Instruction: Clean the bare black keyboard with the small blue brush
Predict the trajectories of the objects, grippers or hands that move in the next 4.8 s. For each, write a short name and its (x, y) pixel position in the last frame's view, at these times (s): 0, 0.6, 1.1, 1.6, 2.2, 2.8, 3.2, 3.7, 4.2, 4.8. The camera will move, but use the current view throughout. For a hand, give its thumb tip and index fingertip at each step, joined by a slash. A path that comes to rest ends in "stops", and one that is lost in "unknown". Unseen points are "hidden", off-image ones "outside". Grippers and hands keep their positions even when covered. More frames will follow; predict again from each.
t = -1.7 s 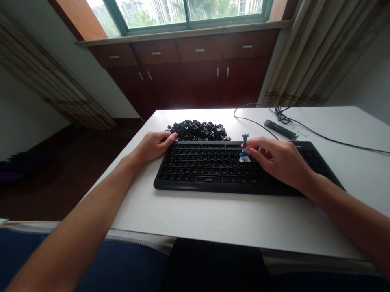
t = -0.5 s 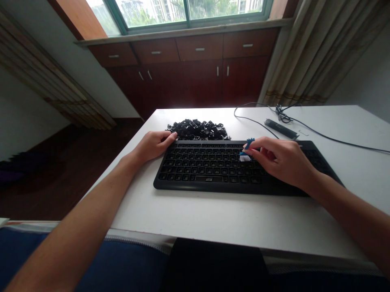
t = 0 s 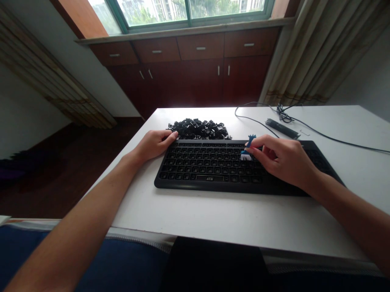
small blue brush with white bristles: (247, 148) (249, 146) (251, 143) (250, 147) (251, 142) stops
right hand: (252, 153)/(252, 149) (252, 153)/(253, 148) (253, 151)/(256, 148) (253, 157)/(253, 152) (252, 154)/(254, 148) (251, 148)/(253, 144) (252, 147)/(253, 143) (252, 147)/(254, 144) (252, 145)/(255, 143) (252, 149)/(256, 145)

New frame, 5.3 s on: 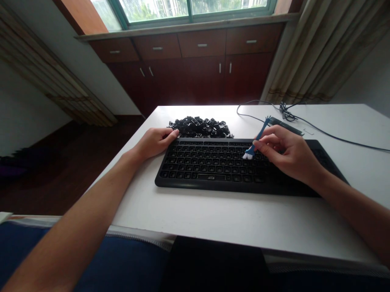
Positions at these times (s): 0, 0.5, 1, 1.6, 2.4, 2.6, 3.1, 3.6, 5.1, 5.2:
small blue brush with white bristles: (257, 139) (258, 138) (258, 138) (256, 140) (253, 141) (252, 140) (251, 141) (249, 143) (249, 148) (250, 146)
right hand: (256, 147)/(262, 143) (257, 146)/(262, 142) (257, 146)/(261, 142) (255, 147)/(257, 141) (254, 147)/(252, 140) (253, 147)/(250, 139) (252, 148)/(249, 140) (251, 148)/(249, 141) (254, 154)/(250, 148) (254, 153)/(250, 146)

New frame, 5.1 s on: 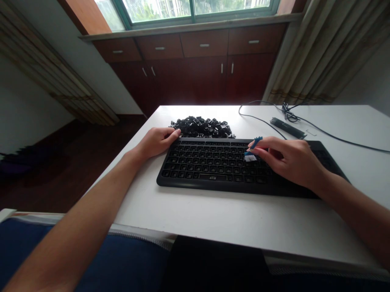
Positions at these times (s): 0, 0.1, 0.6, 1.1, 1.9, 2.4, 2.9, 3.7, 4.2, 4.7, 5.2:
small blue brush with white bristles: (252, 148) (252, 146) (252, 147) (252, 147) (250, 151) (248, 154) (250, 148) (253, 144) (254, 142) stops
right hand: (257, 155)/(252, 149) (256, 154)/(252, 146) (257, 154)/(253, 148) (257, 154)/(254, 147) (257, 157)/(252, 152) (259, 158)/(250, 153) (256, 155)/(252, 147) (256, 153)/(254, 145) (257, 150)/(256, 143) (257, 150)/(254, 142) (256, 150)/(253, 139)

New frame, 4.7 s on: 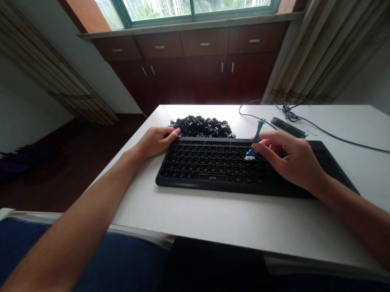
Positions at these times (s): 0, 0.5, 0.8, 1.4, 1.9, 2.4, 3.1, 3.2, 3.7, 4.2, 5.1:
left hand: (179, 133)/(168, 142) (179, 133)/(168, 142) (179, 133)/(168, 142) (216, 136)/(210, 137) (236, 157)/(239, 149) stops

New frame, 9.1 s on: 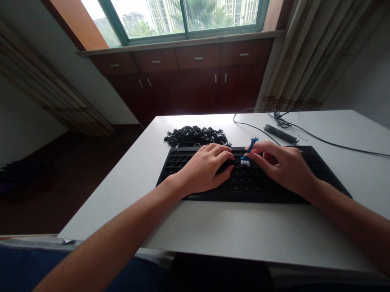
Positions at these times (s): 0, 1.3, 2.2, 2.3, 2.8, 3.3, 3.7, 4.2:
small blue brush with white bristles: (249, 151) (249, 150) (251, 149) (250, 149) (253, 147) (257, 162) (239, 157) (213, 124)
left hand: (232, 168)/(236, 160) (232, 168)/(236, 160) (232, 168)/(237, 160) (232, 168)/(237, 160) (232, 168)/(237, 161) (192, 134)/(194, 133) (169, 139)/(169, 143) (178, 142)/(176, 147)
right hand: (252, 158)/(251, 151) (252, 158)/(252, 151) (252, 158)/(253, 153) (252, 158)/(252, 153) (253, 158)/(254, 153) (256, 166)/(258, 164) (235, 158)/(242, 158) (213, 128)/(216, 127)

